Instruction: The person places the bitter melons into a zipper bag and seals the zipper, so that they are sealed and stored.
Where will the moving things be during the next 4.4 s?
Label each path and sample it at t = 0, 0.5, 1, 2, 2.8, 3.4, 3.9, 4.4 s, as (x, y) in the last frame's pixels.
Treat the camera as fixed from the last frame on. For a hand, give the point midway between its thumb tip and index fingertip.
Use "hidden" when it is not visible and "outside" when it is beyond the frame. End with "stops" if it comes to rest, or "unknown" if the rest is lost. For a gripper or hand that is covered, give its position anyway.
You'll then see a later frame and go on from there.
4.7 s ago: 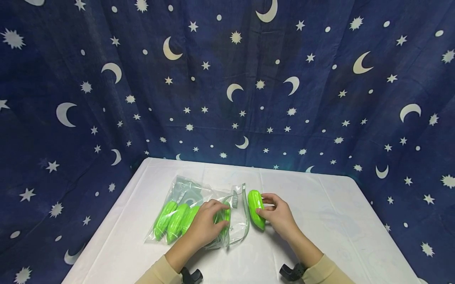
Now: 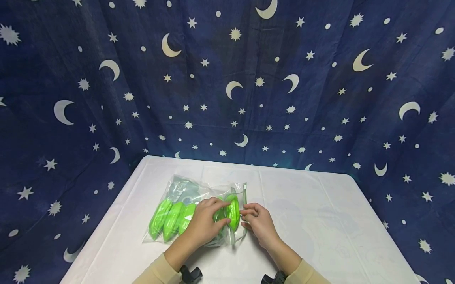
right hand: (245, 213) (245, 213) (248, 214) (248, 224) (243, 234) (240, 236) (244, 234) (243, 237)

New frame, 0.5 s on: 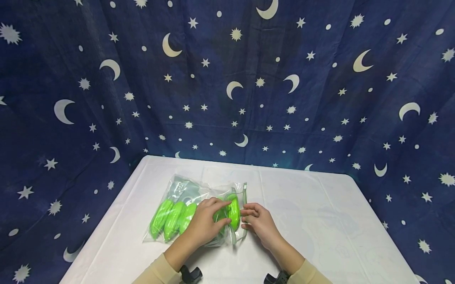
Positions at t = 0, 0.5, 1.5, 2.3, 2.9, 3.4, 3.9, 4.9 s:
right hand: (245, 213) (248, 214) (248, 224) (243, 234) (240, 236) (244, 234) (243, 237) (246, 238)

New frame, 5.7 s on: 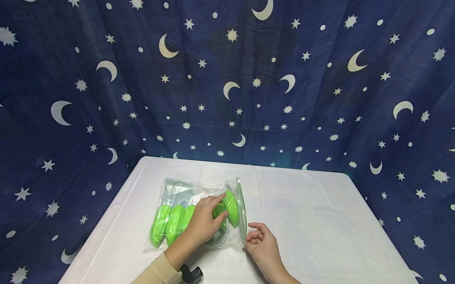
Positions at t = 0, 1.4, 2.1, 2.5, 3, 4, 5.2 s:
left hand: (228, 204) (224, 196) (224, 186) (225, 182) (227, 179) (230, 176) (232, 177)

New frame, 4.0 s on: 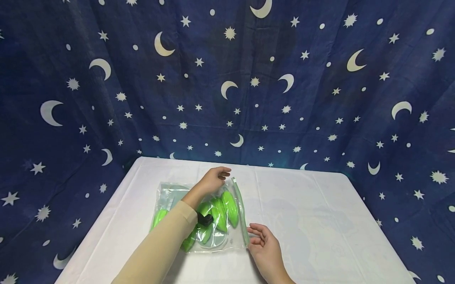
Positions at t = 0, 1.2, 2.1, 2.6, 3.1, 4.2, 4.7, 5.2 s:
green bitter melon: (230, 208) (229, 209) (229, 210) (228, 210) (231, 213) (238, 224) (241, 228) (243, 233)
clear zipper bag of bitter melons: (199, 216) (199, 219) (200, 223) (199, 226) (200, 227) (205, 233) (207, 235) (209, 237)
left hand: (228, 177) (230, 178) (227, 178) (224, 176) (228, 179) (239, 186) (245, 190) (249, 194)
right hand: (251, 237) (253, 238) (255, 243) (257, 244) (257, 243) (262, 209) (257, 201) (256, 199)

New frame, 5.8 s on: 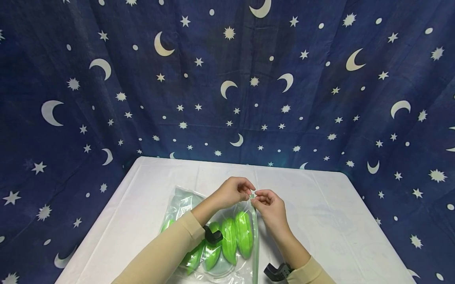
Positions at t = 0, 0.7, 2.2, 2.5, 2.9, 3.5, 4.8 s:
green bitter melon: (244, 234) (244, 234) (242, 230) (241, 229) (241, 228) (239, 226) (238, 222)
left hand: (252, 196) (252, 196) (247, 191) (245, 191) (244, 190) (241, 188) (237, 184)
right hand: (255, 198) (254, 199) (251, 203) (251, 205) (251, 206) (249, 209) (249, 215)

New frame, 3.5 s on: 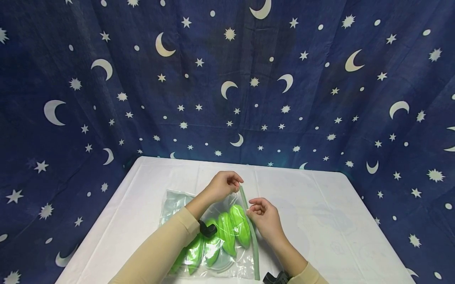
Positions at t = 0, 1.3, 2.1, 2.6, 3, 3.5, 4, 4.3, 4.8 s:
green bitter melon: (240, 226) (238, 221) (236, 219) (235, 217) (235, 215) (234, 214) stops
left hand: (241, 187) (237, 184) (234, 182) (232, 181) (230, 179) (229, 178) stops
right hand: (249, 208) (249, 214) (250, 218) (250, 220) (252, 222) (253, 224) (255, 225) stops

